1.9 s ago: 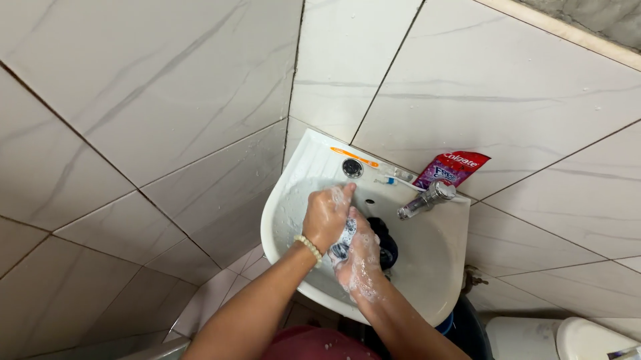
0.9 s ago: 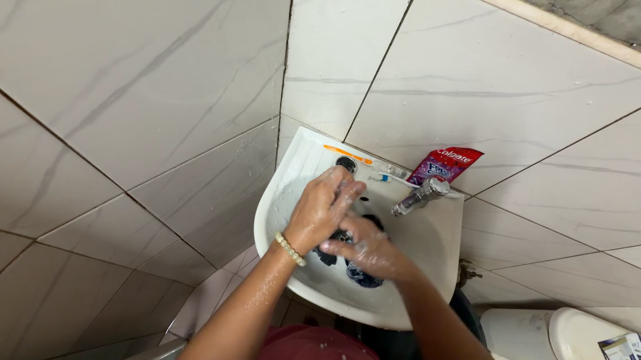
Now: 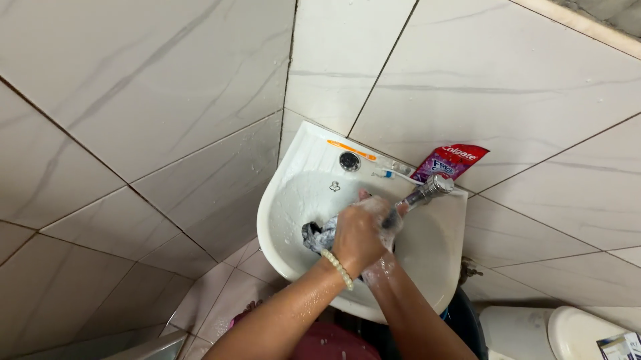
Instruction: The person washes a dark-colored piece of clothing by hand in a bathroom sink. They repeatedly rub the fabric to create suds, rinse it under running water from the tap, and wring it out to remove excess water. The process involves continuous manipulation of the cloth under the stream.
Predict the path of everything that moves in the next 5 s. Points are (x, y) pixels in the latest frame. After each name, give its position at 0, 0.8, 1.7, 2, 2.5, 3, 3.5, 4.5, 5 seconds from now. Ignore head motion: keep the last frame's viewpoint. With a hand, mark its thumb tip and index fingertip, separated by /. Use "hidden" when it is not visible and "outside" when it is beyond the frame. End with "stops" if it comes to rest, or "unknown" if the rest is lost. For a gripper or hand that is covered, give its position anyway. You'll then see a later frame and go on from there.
dark grey garment: (325, 234) (367, 214) (364, 204) (331, 199) (347, 230) (358, 211) (363, 215) (344, 246) (322, 225)
left hand: (380, 214)/(391, 198) (395, 230)/(379, 219) (354, 178)/(347, 192) (337, 149)/(343, 146) (404, 224)/(406, 211) (357, 179)/(346, 178) (359, 185)/(330, 192) (368, 185)/(347, 201) (393, 222)/(396, 210)
right hand: (373, 208)/(358, 206) (389, 176)/(372, 166) (407, 188)/(362, 178) (353, 231)/(356, 230) (378, 197)/(368, 192) (390, 186)/(374, 187) (427, 183)/(406, 181) (357, 224)/(366, 209) (361, 199)/(350, 195)

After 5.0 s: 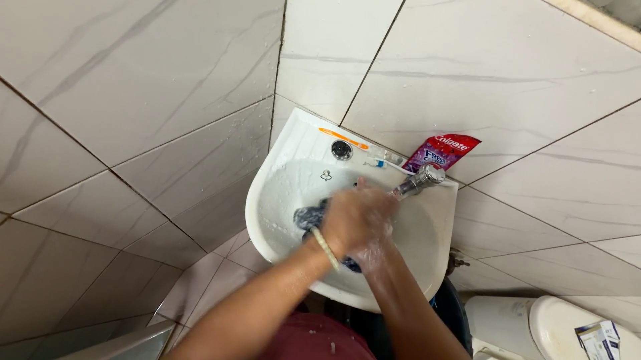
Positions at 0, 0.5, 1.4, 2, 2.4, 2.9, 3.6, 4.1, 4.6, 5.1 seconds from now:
dark grey garment: (316, 218) (341, 210) (346, 229) (324, 228) (335, 222) (362, 198) (345, 224) (350, 234) (345, 228) (346, 237)
left hand: (387, 214)/(391, 203) (332, 146)/(328, 164) (369, 189)/(366, 186) (383, 218)/(387, 215) (398, 152)/(375, 151) (387, 222)/(379, 214) (352, 183)/(348, 184) (376, 181)/(354, 195) (369, 181)/(365, 184) (353, 175)/(347, 186)
right hand: (356, 191)/(345, 187) (386, 219)/(365, 190) (339, 228)/(346, 201) (392, 208)/(361, 196) (317, 254)/(336, 255) (402, 217)/(404, 201) (358, 202)/(347, 209) (376, 198)/(368, 196) (370, 199)/(355, 197) (367, 194)/(358, 200)

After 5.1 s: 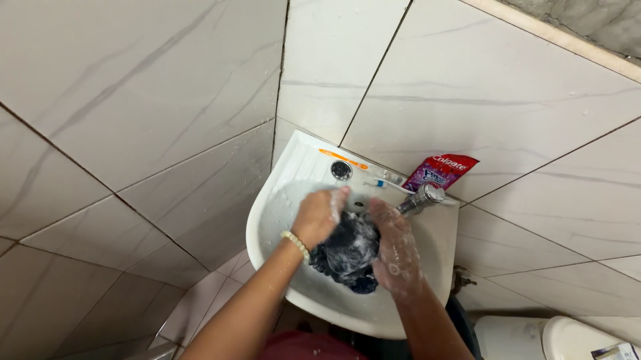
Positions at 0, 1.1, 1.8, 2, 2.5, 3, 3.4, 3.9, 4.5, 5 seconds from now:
dark grey garment: (347, 247) (343, 242) (360, 220) (342, 231) (343, 246) (338, 236) (336, 227) (360, 196) (335, 217) (336, 218)
left hand: (353, 185)/(347, 197) (318, 164)/(312, 183) (302, 178)/(299, 169) (355, 209)/(349, 188) (365, 192)/(362, 194) (359, 195)/(358, 189) (385, 165)/(363, 170) (345, 204)/(346, 182) (375, 213)/(369, 217) (334, 169)/(323, 182)
right hand: (367, 205)/(358, 210) (381, 214)/(366, 221) (447, 197)/(430, 197) (388, 205)/(386, 201) (362, 210)/(349, 202) (356, 207)/(341, 207) (321, 244)/(312, 235) (403, 170)/(385, 167) (360, 198)/(352, 208) (357, 194)/(333, 198)

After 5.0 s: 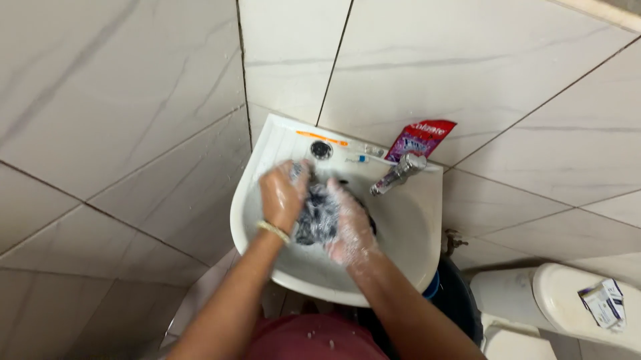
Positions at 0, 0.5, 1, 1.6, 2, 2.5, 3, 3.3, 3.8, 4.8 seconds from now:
dark grey garment: (317, 210) (298, 208) (338, 200) (334, 205) (317, 227) (325, 198) (315, 225) (319, 216) (311, 210) (309, 189)
left hand: (308, 161)/(299, 176) (277, 146)/(276, 154) (359, 205)/(361, 195) (335, 186)/(332, 183) (324, 159)/(316, 164) (323, 201)/(306, 205) (323, 174)/(319, 186) (314, 165)/(307, 179) (300, 151)/(304, 161) (297, 139)/(299, 154)
right hand: (334, 183)/(311, 190) (306, 256)/(311, 258) (363, 189)/(347, 187) (364, 183)/(355, 182) (339, 201)/(332, 214) (370, 170)/(360, 165) (327, 198)/(312, 199) (349, 191)/(333, 189) (318, 227)/(313, 225) (297, 246)/(295, 240)

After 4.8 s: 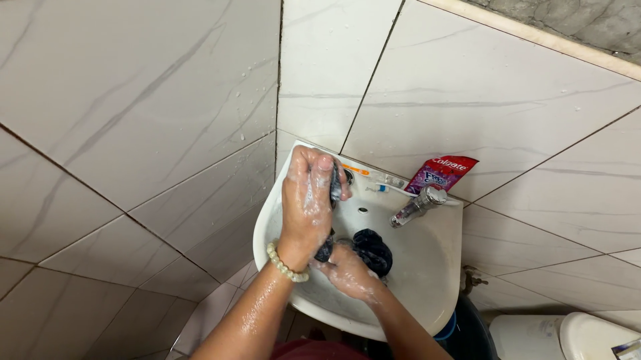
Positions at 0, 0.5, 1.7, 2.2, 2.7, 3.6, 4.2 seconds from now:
dark grey garment: (333, 205) (364, 232) (331, 231) (347, 272) (323, 232) (346, 259) (337, 250)
left hand: (331, 158)/(330, 171) (381, 240)/(378, 226) (404, 251)/(391, 249) (422, 206)/(419, 178) (431, 196)/(425, 189) (377, 231)/(364, 215) (382, 232)/(379, 234)
right hand: (314, 260)/(312, 253) (377, 214)/(369, 210) (371, 219)/(363, 218) (374, 248)/(363, 248) (379, 223)/(369, 216) (384, 225)/(380, 220) (370, 220)/(357, 220)

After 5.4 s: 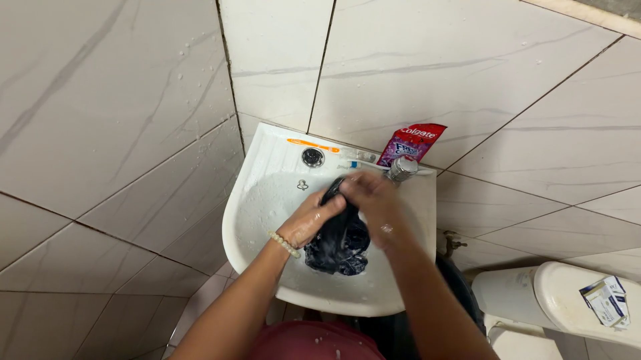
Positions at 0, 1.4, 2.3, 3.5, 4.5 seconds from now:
dark grey garment: (333, 225) (293, 226) stops
navy blue garment: (351, 255) (346, 245) (339, 245) (330, 228) (338, 256)
left hand: (346, 204)/(354, 200) (353, 196)/(348, 202) (349, 189)/(342, 201) (349, 188)/(353, 195) (362, 207)/(360, 211)
right hand: (348, 188)/(346, 187) (353, 213)/(346, 216) (348, 210)/(336, 215) (346, 214)/(332, 212) (344, 206)/(336, 208)

